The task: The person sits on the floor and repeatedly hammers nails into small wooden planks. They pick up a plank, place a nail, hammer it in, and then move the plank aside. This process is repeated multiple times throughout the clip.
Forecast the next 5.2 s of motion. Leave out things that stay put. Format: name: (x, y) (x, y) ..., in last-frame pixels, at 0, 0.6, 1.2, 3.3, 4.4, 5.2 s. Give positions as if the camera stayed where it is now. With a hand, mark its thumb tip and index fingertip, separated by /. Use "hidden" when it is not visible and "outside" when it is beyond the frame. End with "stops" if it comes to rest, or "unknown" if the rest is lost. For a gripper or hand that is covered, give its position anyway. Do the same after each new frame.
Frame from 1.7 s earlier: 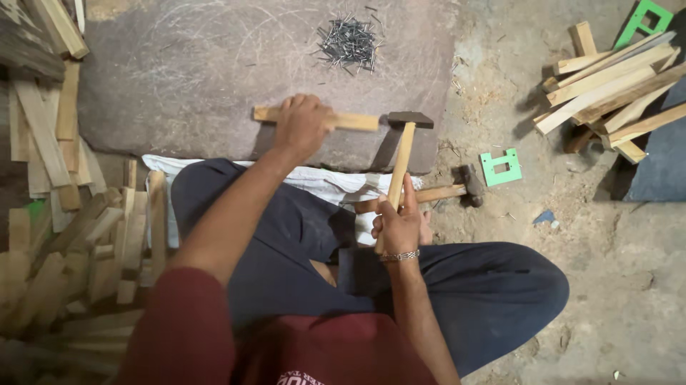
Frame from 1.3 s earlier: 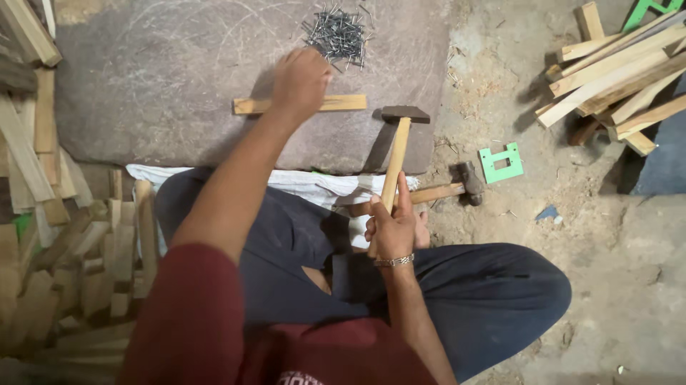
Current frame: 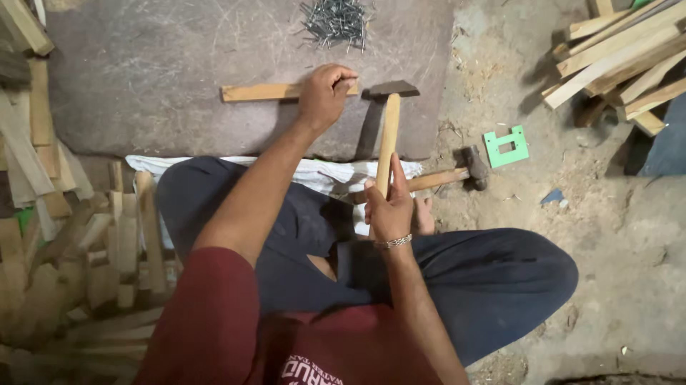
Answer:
hammer with light wooden handle: (388, 141) (385, 137) (388, 106) (390, 150) (378, 156) (400, 153)
small wooden plank: hidden hidden hidden hidden (28, 239) (291, 95)
left hand: (349, 81)/(351, 76) (353, 87)/(354, 78) (347, 88)/(333, 42) (113, 227)/(107, 225) (39, 265)/(60, 239) (294, 104)/(299, 82)
right hand: (366, 185)/(396, 154) (366, 180)/(395, 145) (376, 177)/(394, 143) (388, 185)/(390, 173) (368, 190)/(389, 165) (377, 183)/(404, 161)

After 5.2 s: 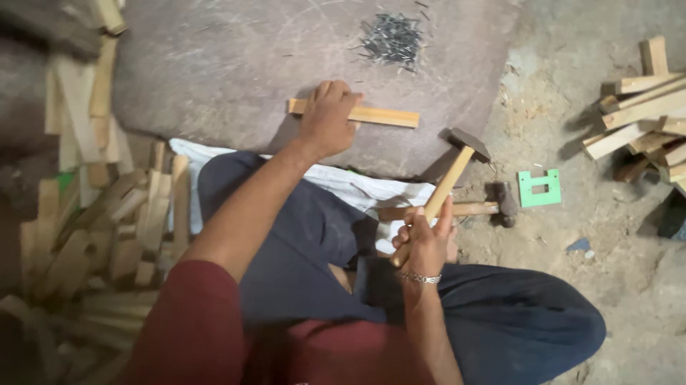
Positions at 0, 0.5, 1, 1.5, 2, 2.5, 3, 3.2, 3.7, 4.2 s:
hammer with light wooden handle: (447, 185) (443, 179) (411, 164) (425, 179) (430, 174) (426, 171) (408, 146) (461, 138) (428, 159) (440, 180)
small wooden plank: (354, 112) (332, 109) (332, 109) (332, 109) (332, 109) (332, 109) (332, 109) (332, 109) (332, 109) (375, 98)
left hand: (350, 119)/(359, 99) (382, 56)/(386, 53) (348, 59)/(344, 60) (384, 122)/(382, 111) (395, 106)/(396, 100) (393, 114)/(397, 107) (389, 111)/(385, 77) (385, 114)/(379, 74) (382, 113)/(386, 83) (395, 84)/(389, 51)
right hand: (420, 211)/(448, 193) (413, 211)/(445, 195) (387, 209)/(414, 183) (397, 215)/(429, 192) (401, 212)/(432, 190) (397, 209)/(429, 187) (390, 204)/(410, 176) (413, 210)/(444, 190) (396, 216)/(425, 192) (409, 218)/(442, 194)

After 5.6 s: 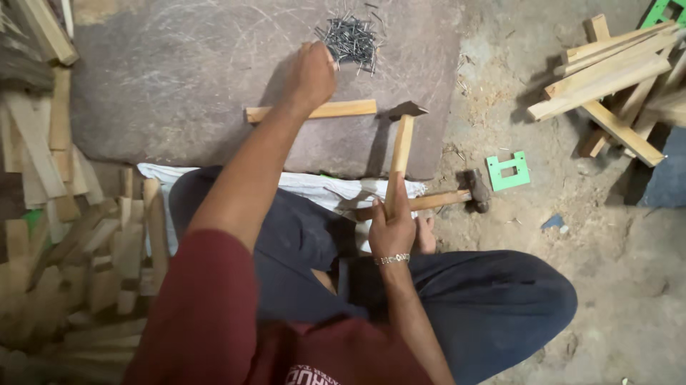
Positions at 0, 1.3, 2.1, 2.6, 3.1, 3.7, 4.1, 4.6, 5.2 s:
hammer with light wooden handle: (400, 157) (385, 148) (384, 126) (387, 177) (390, 173) (374, 213) (382, 148) (366, 215) (380, 190)
small wooden plank: (312, 111) (312, 111) (312, 111) (312, 111) (344, 75) (579, 77) (589, 107) (588, 120) hidden
small wooden plank: hidden hidden (571, 103) (571, 103) (571, 103) (571, 103) (571, 103) (558, 110) hidden
left hand: (327, 64)/(324, 60) (351, 102)/(350, 93) (331, 102)/(320, 64) (326, 104)/(326, 75) (346, 85)/(346, 76) (552, 94)/(559, 81) (553, 114)/(568, 97) (612, 122)/(596, 122) (487, 126)/(492, 107)
right hand: (376, 199)/(400, 172) (368, 193)/(390, 166) (362, 186)/(375, 165) (367, 219)/(393, 191) (370, 208)/(393, 181) (365, 210)/(382, 185) (356, 215)/(372, 186) (359, 220)/(373, 188) (366, 210)/(380, 188)

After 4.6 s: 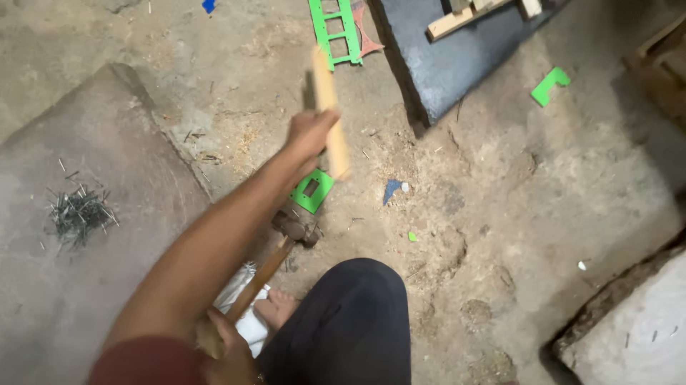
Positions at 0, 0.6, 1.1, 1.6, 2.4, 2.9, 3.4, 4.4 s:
hammer with light wooden handle: (209, 337) (204, 306) (206, 273) (206, 288) (197, 295) (196, 288) (195, 281) (187, 272)
left hand: (344, 107)/(343, 109) (243, 189)/(238, 170) outside outside outside (67, 310)/(70, 294) (84, 220)/(69, 216) (109, 287)/(112, 277)
right hand: (198, 352)/(205, 304) (192, 342)/(212, 299) (213, 313)/(212, 318) (213, 306)/(222, 309) (206, 318)/(210, 316) (202, 312)/(201, 306) (197, 315)/(198, 299) (198, 313)/(201, 280)

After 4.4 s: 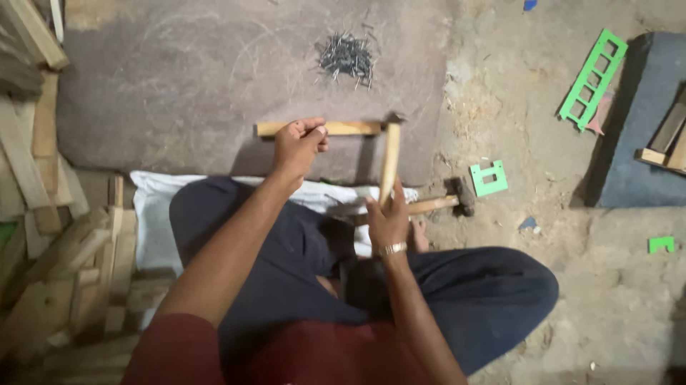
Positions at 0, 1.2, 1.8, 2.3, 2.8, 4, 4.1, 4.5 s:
hammer with light wooden handle: (389, 164) (391, 171) (377, 143) (372, 151) (394, 179) (397, 175) (397, 176) (394, 182)
small wooden plank: (319, 129) (319, 129) (319, 129) (319, 129) (301, 122) stops
left hand: (325, 129)/(326, 124) (346, 119)/(352, 111) (346, 125)/(339, 85) (334, 120)/(329, 82) (343, 118)/(343, 102) (353, 67)/(354, 60) (351, 68)/(351, 65) (337, 55)/(329, 56)
right hand: (369, 197)/(394, 177) (374, 205)/(397, 178) (370, 193)/(384, 159) (366, 196)/(381, 166) (377, 210)/(402, 185) (380, 207)/(406, 180) (380, 209)/(405, 182) (376, 222)/(399, 192)

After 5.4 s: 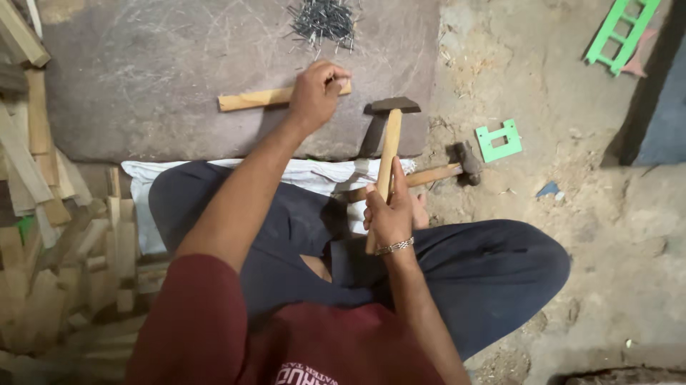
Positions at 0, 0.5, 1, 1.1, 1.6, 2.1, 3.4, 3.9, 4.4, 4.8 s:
hammer with light wooden handle: (389, 153) (389, 149) (385, 107) (375, 107) (400, 100) (375, 173) (368, 165) (367, 164) (373, 160) (377, 159)
small wooden plank: hidden hidden hidden hidden hidden hidden hidden (67, 230) (44, 157) (272, 94)
left hand: (339, 83)/(345, 76) (340, 77)/(345, 69) (343, 86)/(331, 48) (343, 88)/(325, 43) (329, 89)/(314, 41) (327, 91)/(333, 62) (243, 117)/(232, 104) (132, 235)/(100, 225) outside (317, 101)/(326, 84)
right hand: (368, 189)/(398, 158) (368, 188)/(398, 157) (366, 174)/(388, 140) (358, 171)/(377, 136) (362, 164)/(383, 126) (356, 202)/(375, 182) (367, 193)/(351, 192) (355, 186)/(375, 160) (359, 185)/(378, 158) (362, 184)/(388, 159)

